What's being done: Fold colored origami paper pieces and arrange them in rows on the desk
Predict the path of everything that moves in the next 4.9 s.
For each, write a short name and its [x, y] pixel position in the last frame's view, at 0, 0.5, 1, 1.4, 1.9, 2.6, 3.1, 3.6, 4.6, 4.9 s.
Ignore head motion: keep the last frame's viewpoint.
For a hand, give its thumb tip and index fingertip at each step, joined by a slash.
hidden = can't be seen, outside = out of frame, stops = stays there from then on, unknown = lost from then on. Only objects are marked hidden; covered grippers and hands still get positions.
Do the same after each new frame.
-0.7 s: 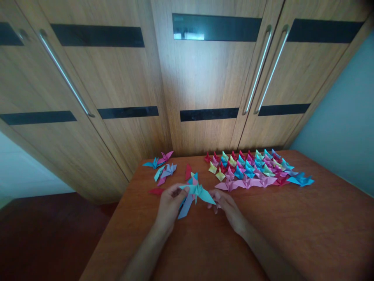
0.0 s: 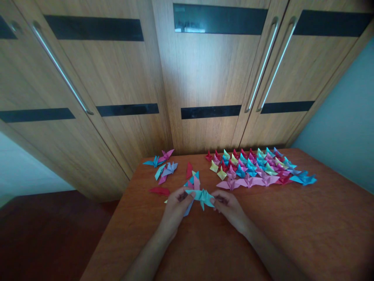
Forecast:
mint green paper crane: [202, 197] [204, 199] [205, 211] [208, 209] [212, 207] [211, 203] [202, 193] [213, 194] [304, 187] [300, 186]
left hand: [196, 193]/[197, 194] [196, 201]/[198, 200] [204, 214]/[203, 222] [204, 209]/[207, 217] [197, 208]/[199, 214] [195, 202]/[193, 211] [192, 192]/[190, 206] [210, 210]/[209, 219] [208, 204]/[211, 214] [208, 204]/[211, 214]
right hand: [211, 199]/[210, 203] [212, 200]/[211, 205] [209, 208]/[208, 213] [215, 207]/[213, 215] [227, 199]/[231, 212] [228, 191]/[234, 210] [224, 190]/[225, 201] [218, 195]/[218, 198] [305, 194]/[311, 196] [302, 190]/[307, 194]

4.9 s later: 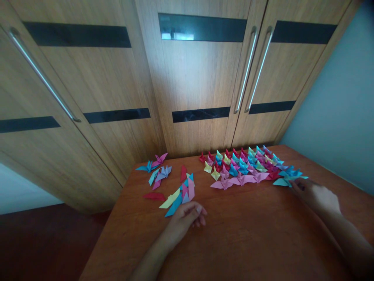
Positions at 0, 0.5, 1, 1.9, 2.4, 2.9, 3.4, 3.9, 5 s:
lavender paper crane: [164, 173] [164, 173] [164, 173] [168, 174] [198, 200] [197, 207] [197, 209] [197, 204] [198, 201]
left hand: [202, 206]/[206, 216] [201, 205]/[205, 215] [192, 198]/[196, 203] [164, 176]/[164, 171] [191, 201]/[194, 195] [194, 209]/[196, 214] [196, 206]/[196, 212] [191, 202]/[191, 208] [196, 207]/[198, 213]
right hand: [290, 185]/[294, 187] [288, 186]/[295, 188] [246, 188]/[247, 191] [198, 203]/[203, 211] [206, 193]/[203, 189] [200, 204]/[202, 202] [202, 203]/[202, 209] [208, 199]/[208, 205] [205, 203]/[204, 207]

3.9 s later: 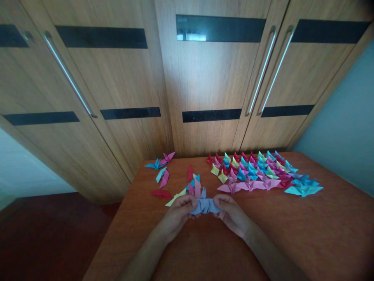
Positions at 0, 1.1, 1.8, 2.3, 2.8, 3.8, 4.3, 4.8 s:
lavender paper crane: [205, 205] [205, 202] [207, 204] [206, 200] [201, 195] [287, 195] [283, 193] [283, 193]
left hand: [198, 202]/[198, 208] [203, 208]/[204, 214] [205, 208]/[205, 217] [202, 203]/[203, 211] [198, 197]/[200, 205] [209, 209]/[210, 217] stops
right hand: [216, 201]/[215, 207] [213, 204]/[211, 208] [219, 194]/[215, 204] [215, 197]/[215, 202] [219, 199]/[222, 203] [293, 204]/[295, 202] [287, 199]/[291, 198] [288, 199]/[294, 205]

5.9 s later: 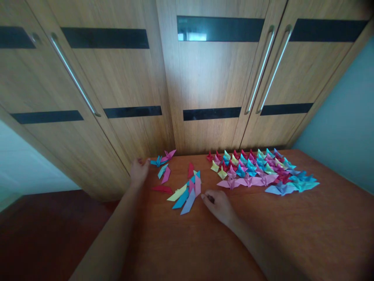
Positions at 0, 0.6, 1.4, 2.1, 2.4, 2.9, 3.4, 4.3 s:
blue paper crane: [157, 162] [159, 167] [207, 196] [207, 199] [208, 196] [204, 192] [206, 194] [205, 190]
left hand: [149, 159]/[143, 159] [151, 166]/[152, 166] [202, 194]/[202, 188] [202, 195]/[204, 201] [201, 195]/[201, 201] [203, 196]/[202, 196] [199, 196]/[201, 201] [201, 193]/[202, 201]
right hand: [204, 196]/[208, 205] [204, 194]/[209, 204] [212, 192]/[210, 195] [215, 193]/[213, 197] [218, 190]/[219, 196] [210, 198]/[209, 202] [217, 191]/[216, 199] [212, 196]/[212, 199]

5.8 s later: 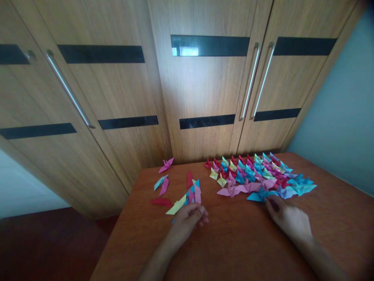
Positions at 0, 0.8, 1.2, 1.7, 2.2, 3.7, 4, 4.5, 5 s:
magenta paper crane: [167, 165] [167, 165] [167, 165] [168, 165] [167, 168] [204, 217] [206, 210] [205, 206] [202, 208]
left hand: [205, 208]/[207, 217] [166, 182]/[167, 180] [164, 169]/[158, 167] [166, 169]/[164, 169] [166, 173]/[164, 168] [202, 213]/[204, 221] [199, 209]/[201, 215] [198, 207]/[197, 215] [202, 214]/[201, 218]
right hand: [267, 202]/[269, 202] [205, 203]/[209, 211] [206, 202]/[209, 210] [206, 201]/[209, 209] [206, 202]/[209, 209] [208, 213]/[207, 221] [214, 206]/[213, 213] [213, 202]/[216, 212] [207, 215]/[206, 214]

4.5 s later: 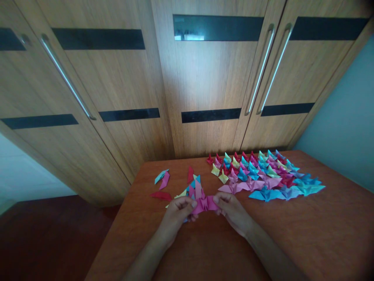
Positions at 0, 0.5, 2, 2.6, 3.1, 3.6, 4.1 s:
magenta paper crane: [205, 204] [202, 205] [200, 197] [214, 193] [245, 195] stops
left hand: [198, 203]/[196, 211] [201, 210]/[200, 214] [196, 200]/[197, 210] stops
right hand: [213, 199]/[216, 209] [206, 211]/[205, 210] [208, 206]/[210, 209] [221, 201]/[221, 205] [252, 203]/[252, 202] stops

